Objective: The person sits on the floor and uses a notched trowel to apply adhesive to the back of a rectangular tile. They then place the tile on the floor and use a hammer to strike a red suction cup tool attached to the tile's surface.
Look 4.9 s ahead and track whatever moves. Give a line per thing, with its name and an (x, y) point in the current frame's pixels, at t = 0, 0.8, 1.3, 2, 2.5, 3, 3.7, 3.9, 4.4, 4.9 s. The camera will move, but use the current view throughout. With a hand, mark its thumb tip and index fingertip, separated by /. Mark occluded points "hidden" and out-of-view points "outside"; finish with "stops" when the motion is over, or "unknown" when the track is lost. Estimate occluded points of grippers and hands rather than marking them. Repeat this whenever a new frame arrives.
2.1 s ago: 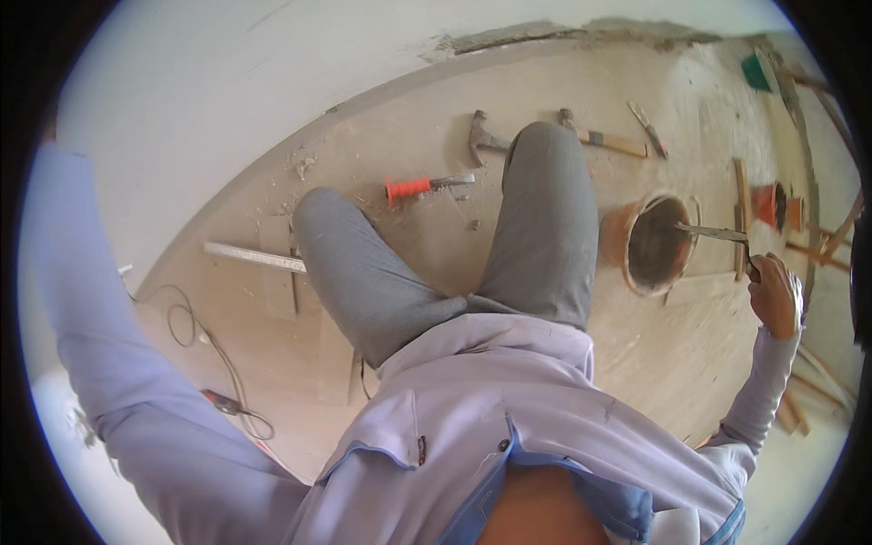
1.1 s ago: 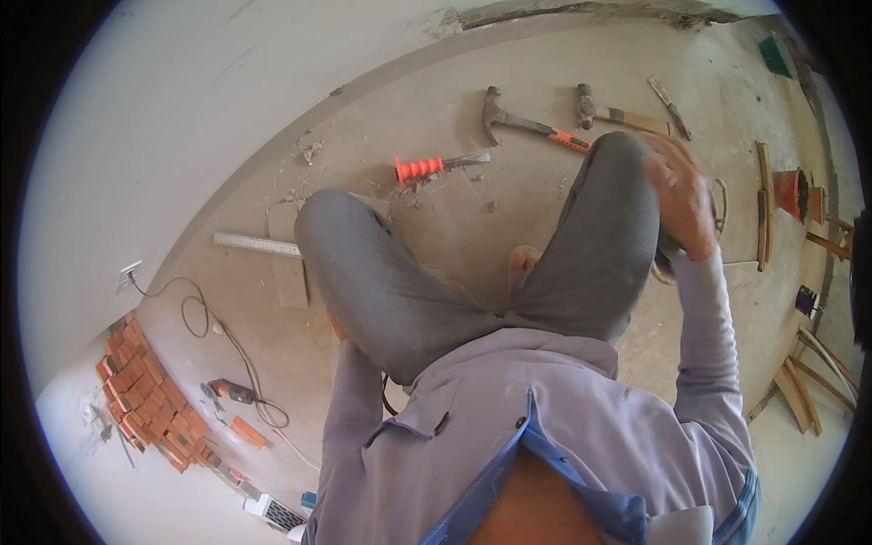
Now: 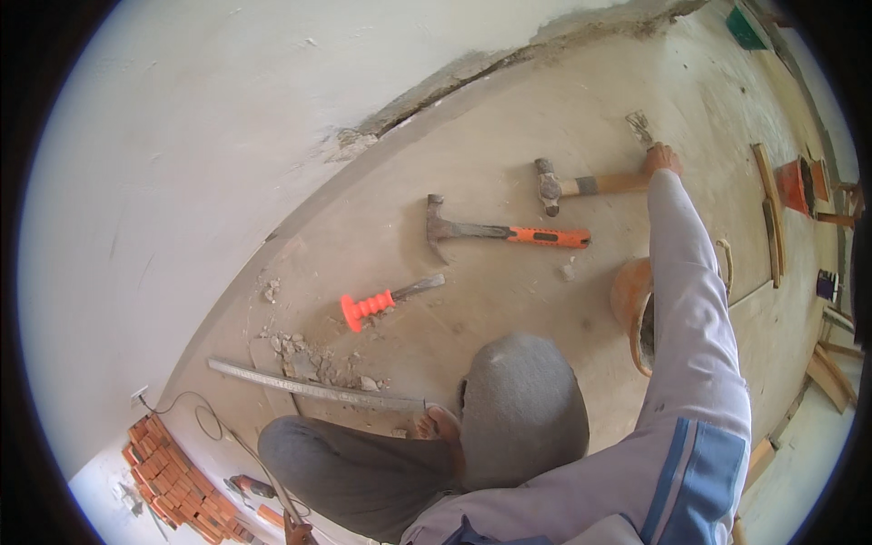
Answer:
putty knife with red and black handle: (646, 138) outside outside hidden hidden hidden hidden hidden hidden hidden
long beige rectangular tile with ridged back: (281, 496) outside hidden hidden hidden hidden hidden hidden hidden hidden
left hand: (300, 514)/(291, 499) outside unknown
right hand: (654, 152)/(655, 147) outside outside unknown

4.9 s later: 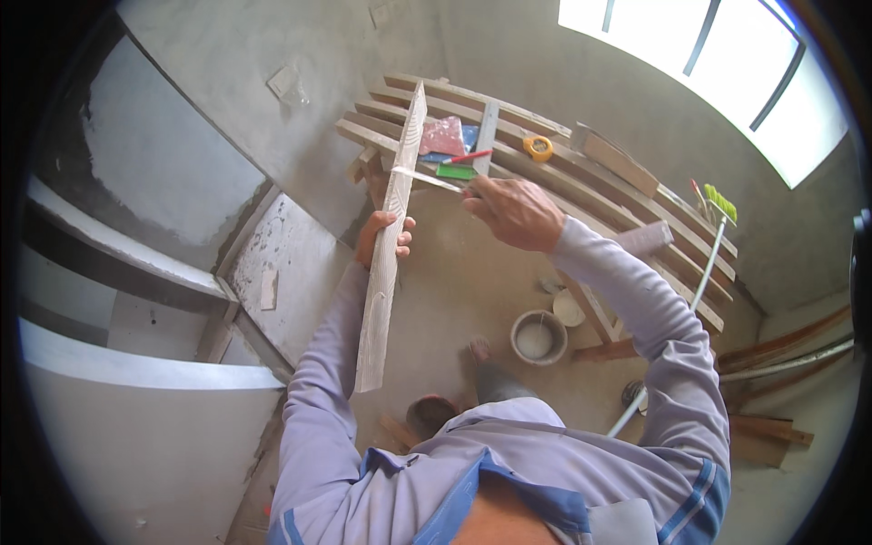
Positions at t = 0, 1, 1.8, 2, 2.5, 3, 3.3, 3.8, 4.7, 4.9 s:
putty knife with red and black handle: (454, 188) (393, 127) (410, 103) (430, 84) (383, 132) (369, 108) (351, 113) (363, 46) (435, 59) (427, 43)
long beige rectangular tile with ridged back: (388, 234) (374, 177) (376, 172) (370, 178) (365, 170) (356, 176) (324, 154) (290, 53) (319, 59) (315, 62)
left hand: (378, 211)/(410, 201) (368, 176)/(389, 175) (365, 183)/(381, 183) (364, 188)/(381, 187) (350, 185)/(378, 183) (352, 175)/(371, 182) (321, 132)/(348, 151) (295, 49)/(296, 64) (291, 43)/(296, 41) (289, 48)/(295, 47)
right hand: (471, 205)/(481, 195) (404, 131)/(407, 126) (420, 108)/(420, 104) (429, 88)/(437, 86) (402, 117)/(407, 113) (382, 103)/(374, 100) (361, 118)/(351, 108) (356, 65)/(362, 57) (443, 60)/(441, 52) (423, 40)/(425, 36)

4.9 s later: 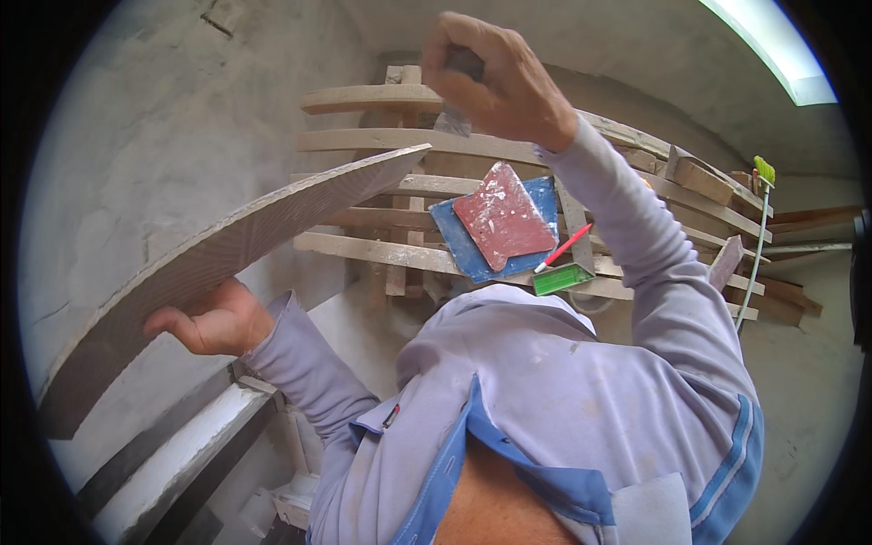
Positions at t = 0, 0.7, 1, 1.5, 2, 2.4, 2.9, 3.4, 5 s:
putty knife with red and black handle: (459, 89) (447, 158) (465, 91) (331, 120) (344, 91) (344, 77) (380, 115) (373, 65) (251, 136)
long beige rectangular tile with ridged back: (204, 262) (233, 289) (229, 293) (221, 330) (238, 336) (239, 341) (243, 326) (247, 324) (216, 363)
left hand: (145, 320)/(139, 265) (176, 359)/(162, 311) (174, 359)/(156, 310) (217, 344)/(189, 335) (219, 366)/(197, 348) (249, 339)/(201, 376) (231, 364)/(210, 347) (205, 394)/(186, 364) (237, 348)/(208, 337)
right hand: (442, 79)/(436, 61) (452, 163)/(436, 143) (442, 75)/(455, 74) (328, 48)/(318, 95) (347, 6)/(332, 72) outside/(354, 67) (363, 69)/(370, 94) (363, 11)/(380, 50) unknown

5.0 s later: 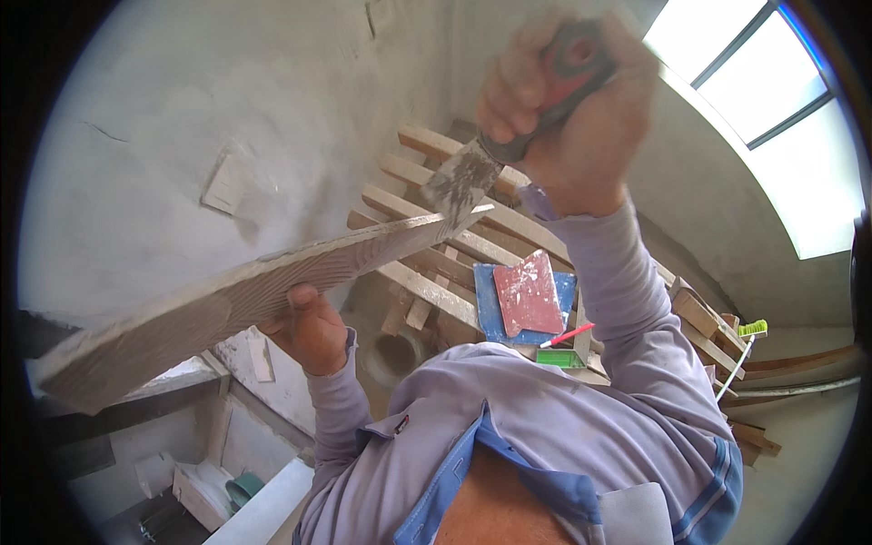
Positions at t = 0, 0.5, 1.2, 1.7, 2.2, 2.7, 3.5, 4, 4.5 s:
putty knife with red and black handle: (507, 136) (482, 129) (472, 164) (319, 127) (376, 64) (411, 33) (500, 164) (510, 182) (466, 269)
long beige rectangular tile with ridged back: (266, 289) (261, 269) (267, 261) (260, 261) (271, 242) (266, 244) (266, 258) (284, 277) (279, 276)
left hand: (301, 285)/(267, 263) (311, 256)/(272, 238) (315, 255)/(285, 250) (329, 259)/(301, 249) (343, 240)/(327, 246) (322, 244)/(283, 230) (284, 265)/(257, 238) (261, 311)/(268, 271) (222, 301)/(233, 252)
right hand: (607, 17)/(546, 49) outside outside/(489, 35) unknown

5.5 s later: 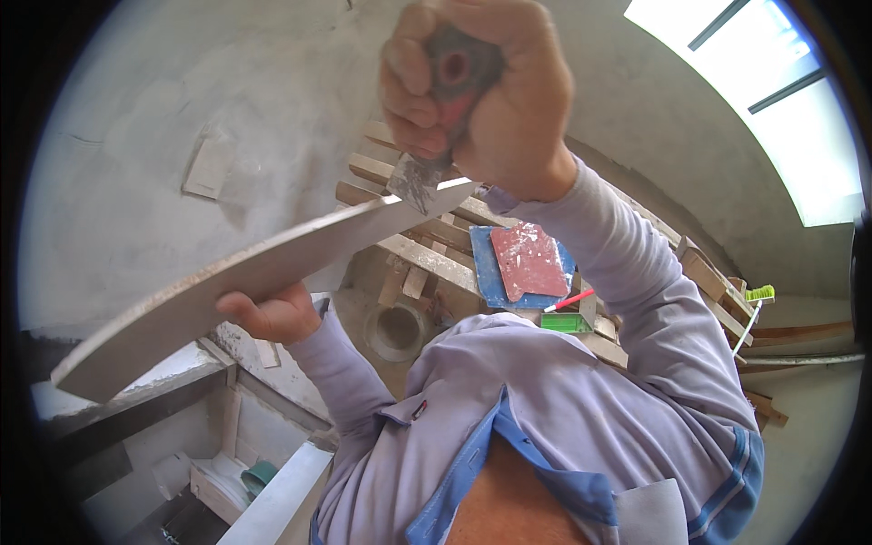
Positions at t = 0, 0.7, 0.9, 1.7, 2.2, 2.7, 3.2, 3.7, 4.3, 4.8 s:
putty knife with red and black handle: (436, 139) (433, 146) (425, 95) (418, 140) (478, 133) (474, 104) (479, 148) (468, 166) (298, 113) (315, 40)
long beige rectangular tile with ridged back: (252, 277) (256, 285) (257, 292) (263, 286) (280, 271) (289, 264) (282, 260) (239, 264) (236, 244) (229, 263)
left hand: (221, 308)/(209, 255) (240, 313)/(229, 258) (228, 327)/(216, 269) (234, 315)/(220, 266) (241, 294)/(230, 249) (224, 299)/(194, 259) (238, 287)/(221, 240) (248, 263)/(239, 226) (281, 233)/(261, 212) (246, 253)/(227, 229)
right hand: outside/(443, 72) (411, 64)/(421, 114) (462, 3)/(465, 41) (412, 63)/(415, 112) (470, 71)/(467, 100) (481, 44)/(474, 89) (480, 100)/(471, 135) (466, 86)/(461, 125) unknown

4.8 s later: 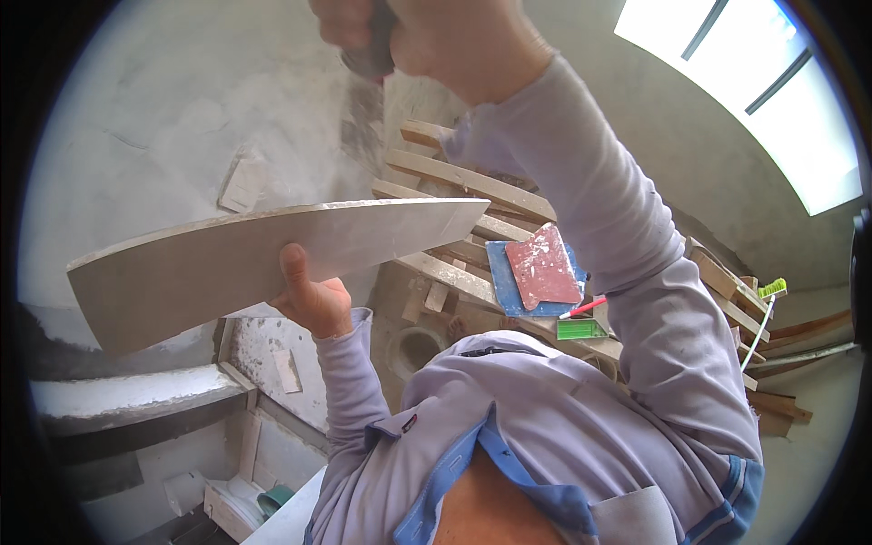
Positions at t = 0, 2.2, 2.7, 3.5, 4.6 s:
putty knife with red and black handle: (367, 65) (474, 147) (507, 155) (509, 169) (535, 254)
long beige rectangular tile with ridged back: (272, 256) (307, 253) (316, 244) (349, 242) (319, 282)
left hand: (291, 245)/(271, 229) (280, 266)/(267, 256) (286, 253)/(258, 228) (324, 249)/(271, 223) (240, 331)/(249, 292)
right hand: outside/(299, 8) (462, 104)/(468, 117) (494, 111)/(500, 129) (496, 124)/(497, 143) (536, 281)/(522, 280)

